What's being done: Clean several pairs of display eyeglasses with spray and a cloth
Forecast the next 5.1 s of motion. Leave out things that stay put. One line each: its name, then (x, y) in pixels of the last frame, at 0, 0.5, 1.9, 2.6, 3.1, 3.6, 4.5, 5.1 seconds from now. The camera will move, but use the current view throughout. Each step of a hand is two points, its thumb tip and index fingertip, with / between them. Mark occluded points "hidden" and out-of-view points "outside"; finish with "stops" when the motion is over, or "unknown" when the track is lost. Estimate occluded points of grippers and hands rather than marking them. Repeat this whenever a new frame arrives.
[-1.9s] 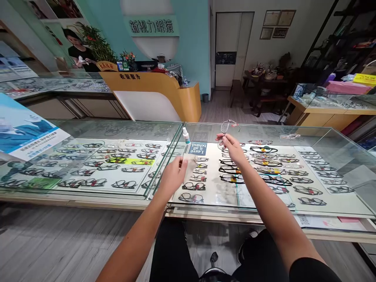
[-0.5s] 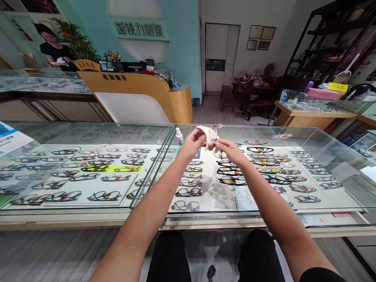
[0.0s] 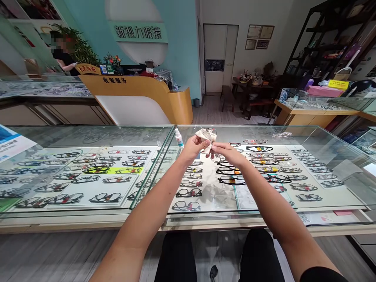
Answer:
thin wire-frame eyeglasses: (211, 143) (210, 143) (211, 142) (211, 142) (210, 144) (209, 143) (209, 143) (222, 131)
left hand: (212, 140)/(211, 139) (211, 136)/(206, 144) (212, 136)/(211, 139) (210, 134)/(208, 140) (216, 142)/(214, 140) (212, 135)/(211, 141) (217, 142)/(209, 142) (203, 130)/(207, 139)
right hand: (210, 147)/(209, 156) (210, 144)/(210, 154) (211, 146)/(211, 155) (210, 146)/(208, 154) (211, 146)/(209, 155) (209, 150)/(210, 160) (211, 147)/(211, 159) (225, 133)/(218, 140)

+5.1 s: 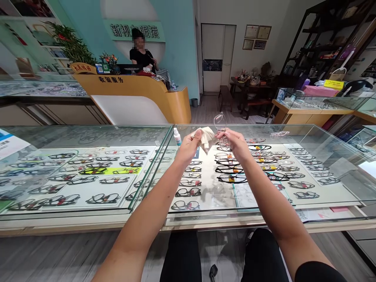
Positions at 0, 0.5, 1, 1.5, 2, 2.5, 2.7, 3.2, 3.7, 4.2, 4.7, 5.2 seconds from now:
cream cleaning cloth: (206, 137) (213, 150) (212, 151) (213, 147) (211, 149) (213, 150) (213, 149) (212, 147) (203, 136) (196, 150) hidden hidden
thin wire-frame eyeglasses: (220, 130) (212, 135) (213, 135) (215, 133) (216, 134) (217, 134) (217, 133) (218, 133) (226, 125) (224, 126) (216, 133) (208, 137)
left hand: (202, 129)/(206, 138) (215, 140)/(212, 156) (220, 143)/(213, 155) (224, 153)/(216, 150) (214, 137)/(213, 150) (221, 141)/(215, 150) (213, 136)/(213, 151) (220, 140)/(215, 147) (204, 129)/(203, 138) (199, 152)/(193, 153) (214, 142)/(200, 119) (214, 142)/(206, 129)
right hand: (224, 131)/(217, 139) (213, 139)/(205, 144) (214, 138)/(204, 143) (218, 134)/(209, 140) (215, 135)/(204, 141) (217, 134)/(204, 138) (216, 134)/(204, 139) (216, 132)/(205, 135) (226, 126)/(217, 129) (226, 126)/(220, 133) (221, 131)/(218, 143) (216, 139)/(216, 148)

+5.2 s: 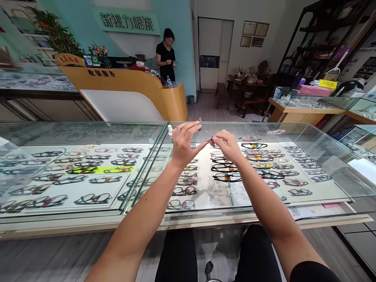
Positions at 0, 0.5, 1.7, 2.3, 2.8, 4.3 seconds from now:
thin wire-frame eyeglasses: (204, 135) (204, 128) (204, 129) (204, 129) (203, 130) (198, 149)
left hand: (210, 141)/(202, 127) (202, 133)/(183, 123) (203, 134)/(185, 121) (202, 133)/(186, 120) (201, 134)/(186, 121) (203, 143)/(206, 143)
right hand: (212, 137)/(212, 147) (226, 125)/(222, 124) (226, 125)/(216, 129) (223, 125)/(216, 132) (220, 129)/(216, 132) (206, 147)/(201, 147)

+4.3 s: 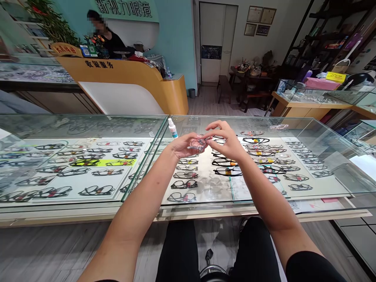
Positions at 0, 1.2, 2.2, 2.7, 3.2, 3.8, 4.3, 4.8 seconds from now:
thin wire-frame eyeglasses: (199, 143) (223, 133) (227, 131) stops
white drawer with wooden front: (216, 212) (216, 212) (216, 212) (210, 210) (211, 212) (212, 221) (213, 230) (213, 240)
hinged glass display case door: hidden hidden (257, 199) (257, 199) (259, 199) (258, 200) (269, 227) (265, 252)
left hand: (203, 137)/(207, 137) (199, 133)/(193, 142) (214, 210)/(208, 221) (193, 211)/(192, 212) (194, 215)/(192, 217) (192, 231)/(190, 233) (190, 253)/(188, 252) (190, 269)/(188, 268)
right hand: (206, 141)/(201, 140) (224, 132)/(223, 132) (232, 244)/(230, 243) (285, 225)/(295, 216) (282, 220)/(286, 208) (304, 218)/(283, 203) (323, 221)/(314, 222) (232, 165)/(233, 165)

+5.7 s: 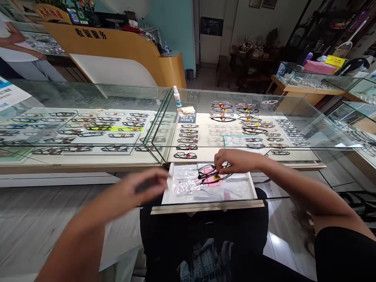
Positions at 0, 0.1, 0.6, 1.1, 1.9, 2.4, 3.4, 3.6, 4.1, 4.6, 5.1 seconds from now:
black eyeglasses with yellow tag: (211, 179) (214, 181) (211, 156) stops
dark thin-rimmed eyeglasses: (209, 171) (211, 174) (210, 150) (209, 148) stops
black eyeglasses with orange tag: (223, 118) (223, 118) (223, 118) (223, 118) (223, 118) (223, 118) (223, 122) (223, 121) (210, 176) (212, 140) (209, 141)
left hand: (157, 184)/(157, 177) (164, 146)/(163, 143) (167, 126)/(164, 122) (167, 126)/(164, 123) (167, 126)/(164, 123) (167, 126)/(163, 123) (166, 126)/(163, 123) (167, 125)/(164, 122) (167, 126)/(164, 122) (167, 126)/(162, 121) (168, 126)/(161, 120)
right hand: (219, 173)/(220, 176) (217, 176)/(219, 180) (214, 153)/(213, 155) (211, 153)/(211, 155) (212, 146)/(210, 145) (206, 136)/(207, 139) (223, 123)/(224, 123) (225, 121)/(224, 123) (213, 175)/(214, 176) (215, 140)/(214, 142) (211, 139)/(211, 141)

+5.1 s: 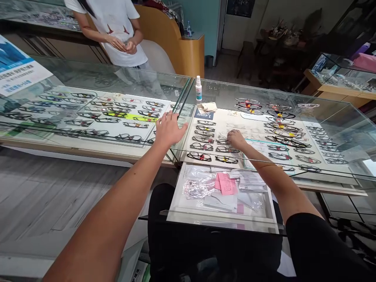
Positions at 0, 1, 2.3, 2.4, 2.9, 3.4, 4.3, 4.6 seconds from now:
dark eyeglasses with red tag: (249, 106) (249, 106) (247, 105) (247, 105) (247, 109) (247, 115) (232, 140) (234, 124)
right hand: (229, 141)/(227, 142) (228, 137)/(229, 136) (251, 109)/(250, 109) (250, 109)/(249, 110) (247, 112)/(250, 114) (249, 117)/(250, 120) (232, 144)/(232, 146) (235, 128)/(233, 129)

